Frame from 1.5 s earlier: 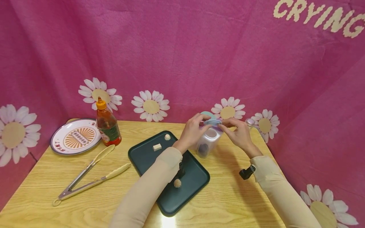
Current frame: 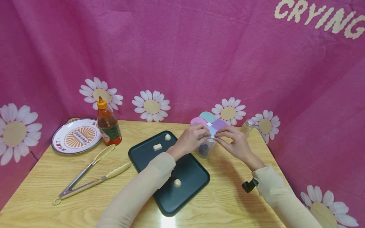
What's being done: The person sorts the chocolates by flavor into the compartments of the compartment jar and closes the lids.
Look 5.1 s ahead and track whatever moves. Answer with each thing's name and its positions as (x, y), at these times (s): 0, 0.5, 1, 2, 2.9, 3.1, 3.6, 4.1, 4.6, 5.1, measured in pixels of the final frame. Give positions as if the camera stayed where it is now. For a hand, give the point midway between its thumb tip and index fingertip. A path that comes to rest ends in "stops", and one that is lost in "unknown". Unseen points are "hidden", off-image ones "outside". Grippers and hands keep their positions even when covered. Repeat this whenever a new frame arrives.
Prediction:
left hand: (211, 137) (211, 138) (211, 139) (215, 138) (207, 135) (204, 133) (200, 129) (195, 126) (201, 133) (206, 136)
right hand: (216, 137) (216, 139) (216, 139) (221, 124) (221, 126) (222, 129) (219, 135) (213, 137) (214, 136) (211, 136)

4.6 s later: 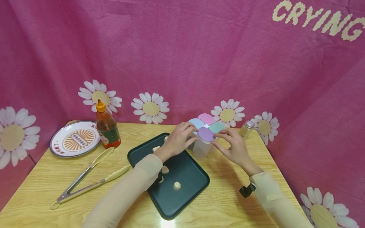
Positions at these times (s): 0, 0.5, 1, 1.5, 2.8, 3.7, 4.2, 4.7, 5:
left hand: (200, 135) (205, 137) (206, 134) (205, 132) (203, 124) (142, 149) (110, 164) (97, 175) (97, 177)
right hand: (214, 138) (210, 137) (211, 135) (215, 134) (219, 125) stops

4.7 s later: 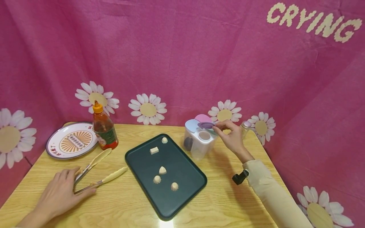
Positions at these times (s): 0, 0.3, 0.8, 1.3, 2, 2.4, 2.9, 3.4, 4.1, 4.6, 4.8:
metal tongs with yellow tips: (91, 179) (90, 179) (91, 178) (94, 173) (118, 165) (122, 162) (125, 160) (126, 159) (143, 149) (159, 140) (166, 138)
rectangular white chocolate: (154, 150) (154, 150) (154, 150) (154, 150) (154, 150) (154, 150) (154, 150) (156, 151) (178, 141) (196, 134) (202, 133)
left hand: (94, 176) (94, 178) (95, 180) (101, 172) (125, 163) (131, 160) (134, 158) (135, 157) (152, 148) (168, 140) (174, 138)

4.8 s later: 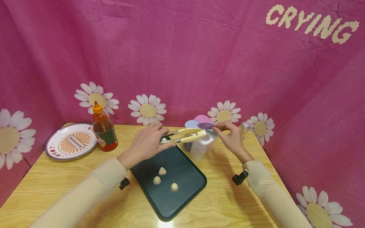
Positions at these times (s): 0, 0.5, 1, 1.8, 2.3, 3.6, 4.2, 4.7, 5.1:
metal tongs with yellow tips: (167, 138) (173, 137) (169, 138) (145, 141) (141, 144) (141, 140) (153, 138) (166, 140) (173, 138)
rectangular white chocolate: (201, 133) (204, 134) (198, 154) stops
round white chocolate: (164, 141) (164, 141) (164, 141) (164, 141) (164, 141) (166, 133) (183, 129) (197, 134) (203, 133)
left hand: (174, 138) (179, 138) (176, 138) (152, 140) (148, 144) (149, 140) (161, 138) (173, 140) (180, 138)

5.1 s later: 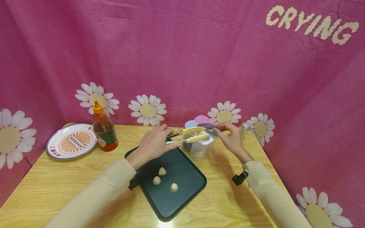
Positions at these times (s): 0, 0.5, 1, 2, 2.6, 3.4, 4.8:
metal tongs with yellow tips: (173, 138) (173, 139) (163, 143) (135, 163) (134, 164) (129, 166) (161, 138)
triangular white chocolate: (162, 171) (162, 171) (162, 171) (162, 171) (162, 171) (160, 165) (195, 136)
left hand: (180, 139) (179, 139) (170, 143) (144, 162) (142, 163) (138, 164) (169, 139)

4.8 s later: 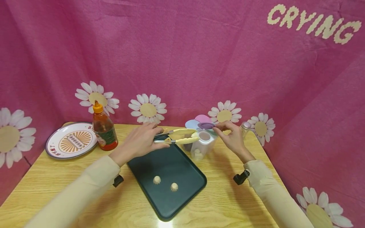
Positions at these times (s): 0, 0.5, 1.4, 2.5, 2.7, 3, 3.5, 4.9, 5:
metal tongs with yellow tips: (161, 137) (173, 135) (160, 140) (122, 174) (121, 178) (121, 182) (123, 183) (153, 141) (156, 139)
triangular white chocolate: (195, 136) (204, 134) hidden hidden hidden hidden hidden hidden hidden
ridged round white chocolate: (157, 179) (157, 179) (157, 179) (157, 179) (157, 179) (157, 179) (157, 180) (189, 138) (192, 135)
left hand: (169, 138) (178, 136) (168, 141) (132, 173) (131, 177) (132, 181) (133, 183) (162, 142) (165, 139)

